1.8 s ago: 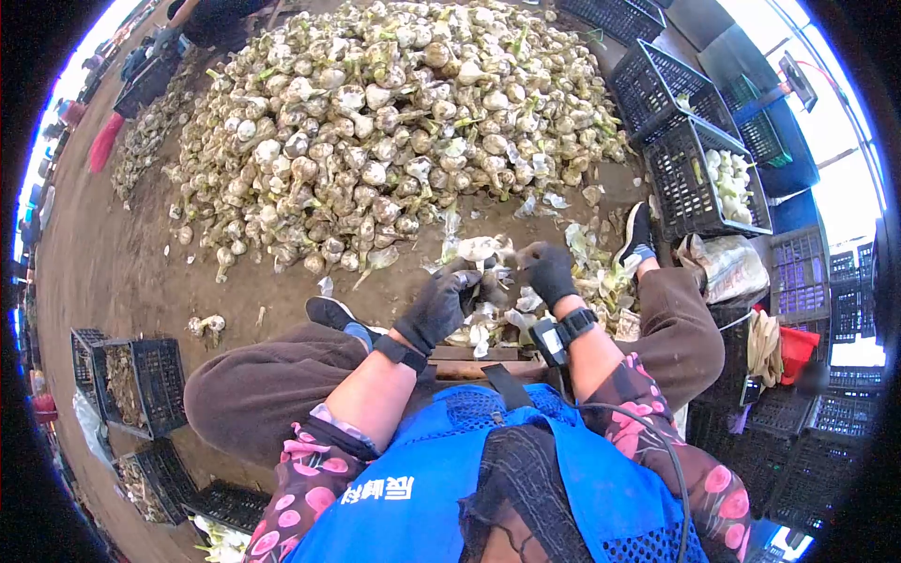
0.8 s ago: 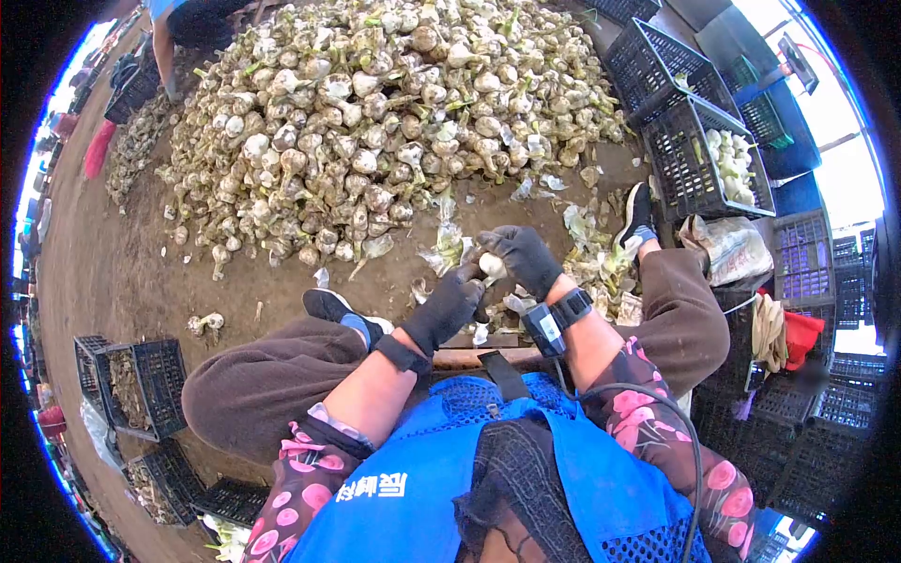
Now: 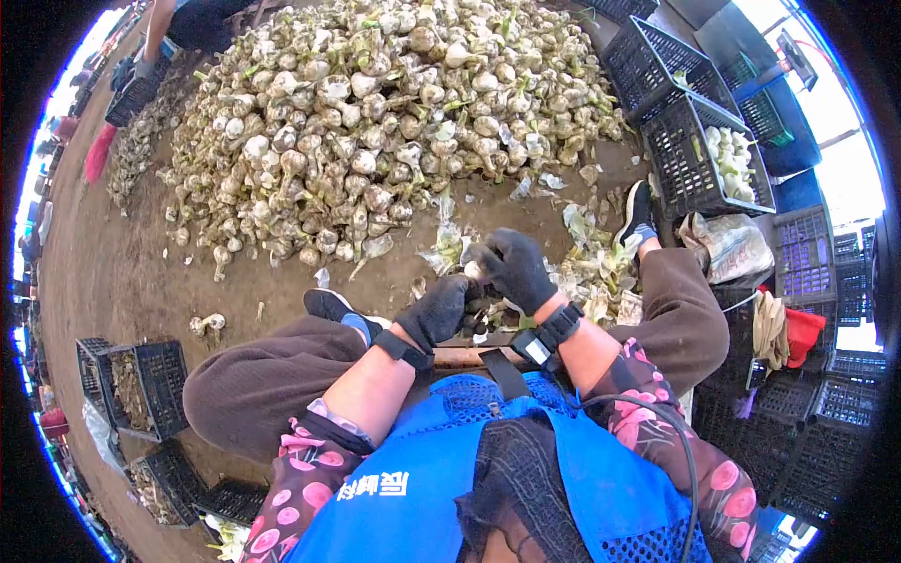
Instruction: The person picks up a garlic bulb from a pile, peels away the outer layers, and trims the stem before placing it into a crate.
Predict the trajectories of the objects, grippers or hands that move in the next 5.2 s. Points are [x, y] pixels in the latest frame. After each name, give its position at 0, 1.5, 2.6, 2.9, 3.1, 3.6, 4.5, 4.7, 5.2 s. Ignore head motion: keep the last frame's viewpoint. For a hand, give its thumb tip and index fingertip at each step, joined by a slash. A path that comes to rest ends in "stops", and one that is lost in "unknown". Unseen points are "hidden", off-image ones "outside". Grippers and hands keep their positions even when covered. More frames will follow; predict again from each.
small garlic bulb: [474, 269] [710, 96] hidden hidden hidden hidden hidden hidden hidden
garlic bulb with pale stem: hidden hidden hidden hidden [413, 163] [439, 210] [463, 215] stops
left hand: [482, 281]/[497, 296] [491, 302]/[494, 272] [430, 234]/[420, 220] [431, 251]/[429, 238] [429, 242]/[427, 233] [393, 209]/[409, 207] [413, 221]/[421, 203] [420, 222]/[425, 204] [422, 228]/[428, 207]
right hand: [475, 253]/[487, 259] [686, 115]/[672, 109] [434, 179]/[446, 158] [405, 170]/[399, 142] [409, 169]/[403, 144] [424, 221]/[431, 185] [441, 242]/[454, 199] [440, 243]/[452, 199] [451, 232]/[457, 203]

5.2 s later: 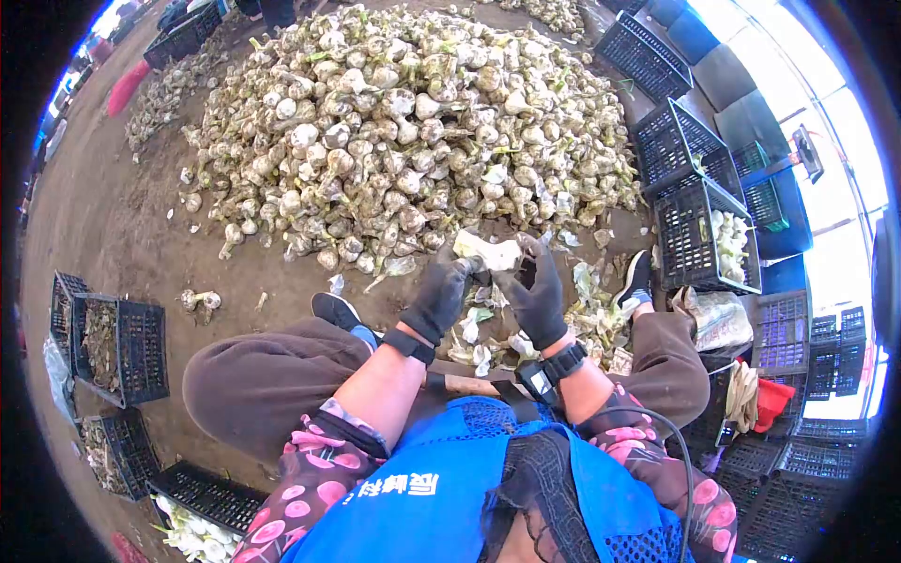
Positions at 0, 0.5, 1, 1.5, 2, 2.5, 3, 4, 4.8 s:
garlic bulb with pale stem: [503, 255] [513, 273] [513, 275] [498, 265] [503, 277] [509, 289] [730, 237] hidden hidden
left hand: [477, 260]/[484, 243] [481, 276]/[502, 269] [484, 318]/[475, 286] [505, 293]/[488, 249] [497, 310]/[509, 268] [506, 306]/[516, 286] [527, 336]/[537, 327] [464, 261]/[469, 253] [431, 248]/[429, 232]
right hand: [506, 270]/[515, 245] [512, 270]/[501, 268] [527, 269]/[518, 264] [504, 281]/[517, 285] [528, 268]/[529, 279] [524, 285]/[521, 268] [601, 232]/[594, 225] [494, 322]/[494, 307] [402, 269]/[408, 248]

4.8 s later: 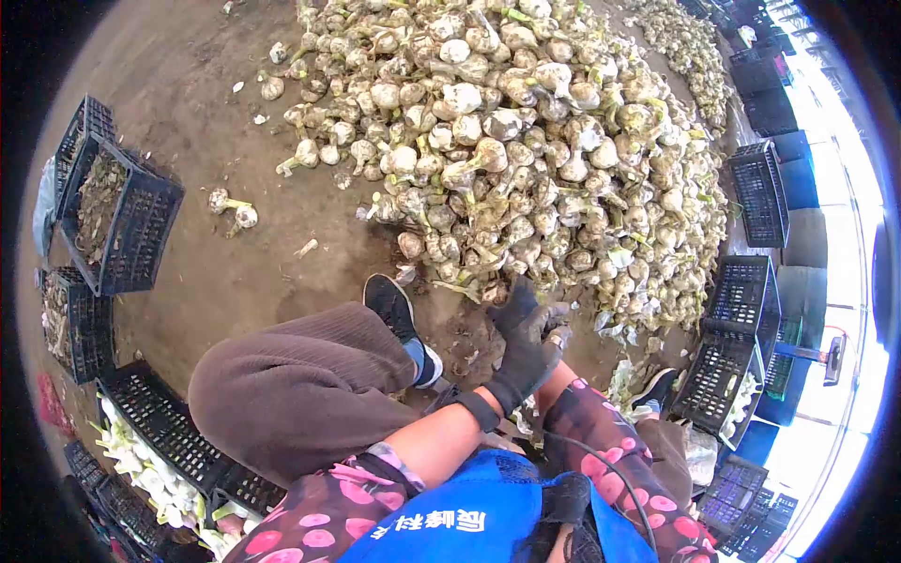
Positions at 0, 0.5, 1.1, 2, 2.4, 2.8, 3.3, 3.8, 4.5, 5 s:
garlic bulb with yellow-green stem: hidden [614, 341] [604, 385] [588, 381] [587, 385] [603, 394] [629, 369] [591, 358] [597, 366] [594, 366]
left hand: [560, 332]/[564, 312] [586, 342]/[589, 337] [597, 367]/[592, 359] [577, 379]/[595, 365] [564, 371]/[568, 376] [553, 366]/[553, 366] [557, 375]/[560, 355] [579, 383]/[592, 332] [572, 397]/[592, 341] [573, 396]/[586, 346]
right hand: [489, 301]/[505, 283] [623, 367]/[630, 323] [583, 402]/[619, 360] [622, 368]/[596, 359] [609, 371]/[586, 369] [627, 379]/[605, 378] [649, 375]/[642, 356] [606, 365]/[609, 345] [596, 381]/[621, 355] [608, 373]/[611, 373]

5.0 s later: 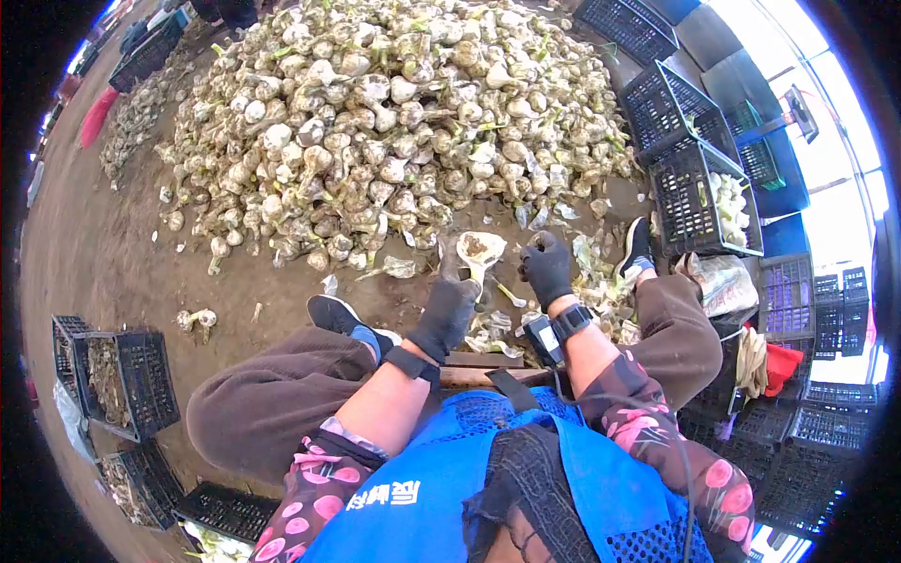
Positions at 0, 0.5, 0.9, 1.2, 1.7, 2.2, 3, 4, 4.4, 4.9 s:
garlic bulb with yellow-green stem: [480, 251] [475, 256] [484, 258] [481, 261] [515, 288] [504, 265] [509, 271] [511, 265] [516, 266] [522, 261]
left hand: [476, 289]/[465, 239] [470, 288]/[453, 234] [481, 295]/[494, 262] [481, 296]/[487, 267] [511, 307]/[527, 291] [507, 315]/[509, 308] [493, 286]/[499, 258] [496, 252]/[500, 258] [499, 265]/[506, 251] [522, 291]/[535, 250]
right hand: [521, 251]/[526, 250] [489, 266]/[498, 275] [515, 255]/[518, 261] [512, 258]/[512, 252] [547, 238]/[557, 230] [528, 272]/[531, 275] [521, 273]/[524, 244] [515, 289]/[523, 241] [514, 290]/[528, 242] [543, 255]/[526, 250]

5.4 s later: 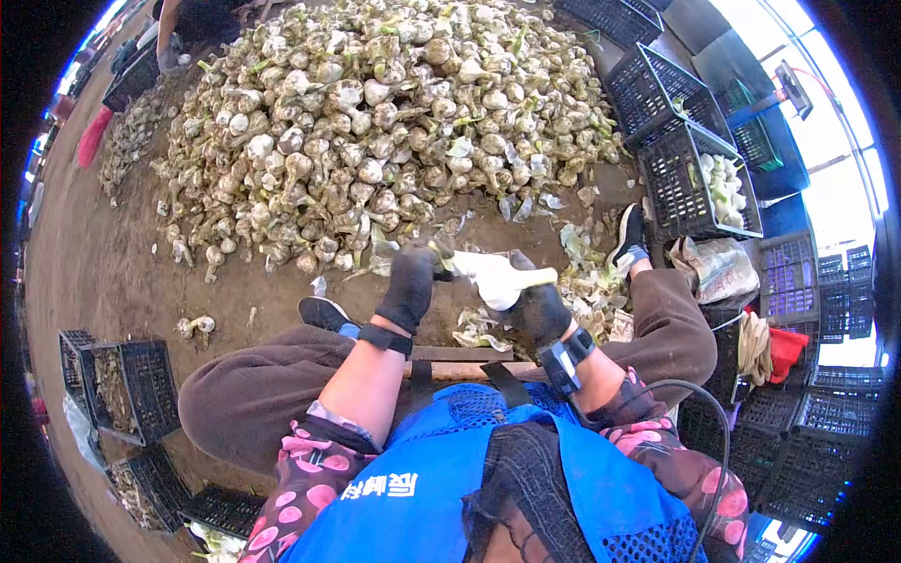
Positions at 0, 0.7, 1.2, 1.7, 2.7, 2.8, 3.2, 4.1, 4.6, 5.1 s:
garlic bulb with yellow-green stem: [498, 284] [490, 259] [503, 271] [722, 184] hidden hidden hidden hidden hidden hidden
left hand: [440, 257]/[449, 252] [487, 289]/[495, 278] [501, 288]/[502, 271] [507, 290]/[511, 294] [465, 262]/[475, 259] [462, 257]/[471, 254] [452, 248]/[459, 242] [445, 234]/[454, 236] [457, 254]/[466, 238] [457, 249]/[468, 242]
right hand: [515, 249]/[484, 256] [510, 239]/[507, 239] [509, 273]/[510, 252] [583, 210]/[576, 194] [500, 198]/[501, 185] [440, 140]/[438, 121] [370, 102]/[367, 84] [460, 264]/[479, 212] [476, 263]/[485, 224] [475, 262]/[482, 229]

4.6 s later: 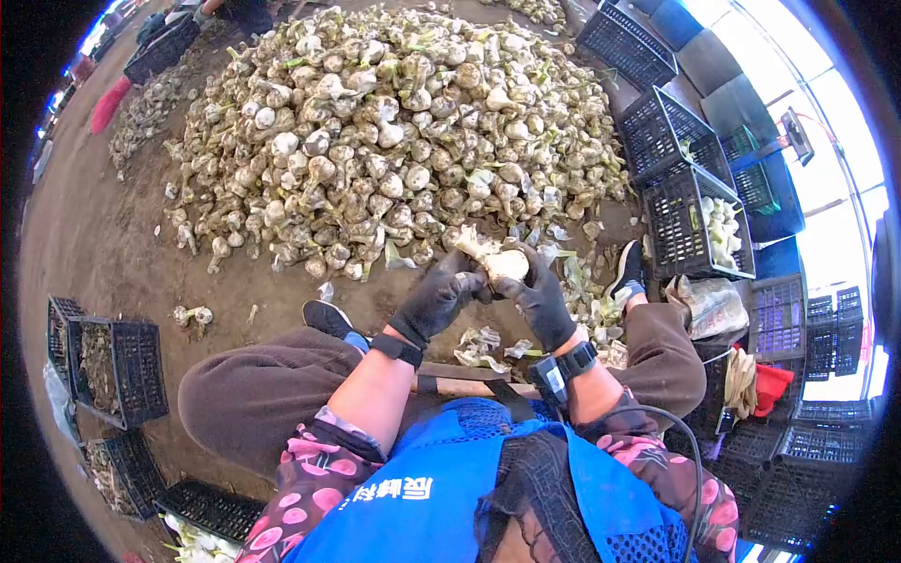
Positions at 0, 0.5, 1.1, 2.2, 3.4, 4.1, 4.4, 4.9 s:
garlic bulb with thick green stem: [508, 266] [506, 267] [502, 268] [507, 273] [510, 291] [518, 279] [509, 278] [503, 274]
left hand: [482, 275]/[489, 260] [480, 270]/[489, 264] [479, 279]/[489, 249] [490, 270]/[494, 270] [486, 268]/[491, 262] [514, 301]/[514, 270] [506, 303]/[496, 257] [499, 303]/[490, 253]
right hand: [496, 285]/[506, 249] [496, 284]/[502, 253] [518, 267]/[512, 254] [507, 283]/[512, 256] [526, 271]/[503, 271] [524, 287]/[525, 261] [518, 286]/[534, 284] [517, 285]/[528, 285]

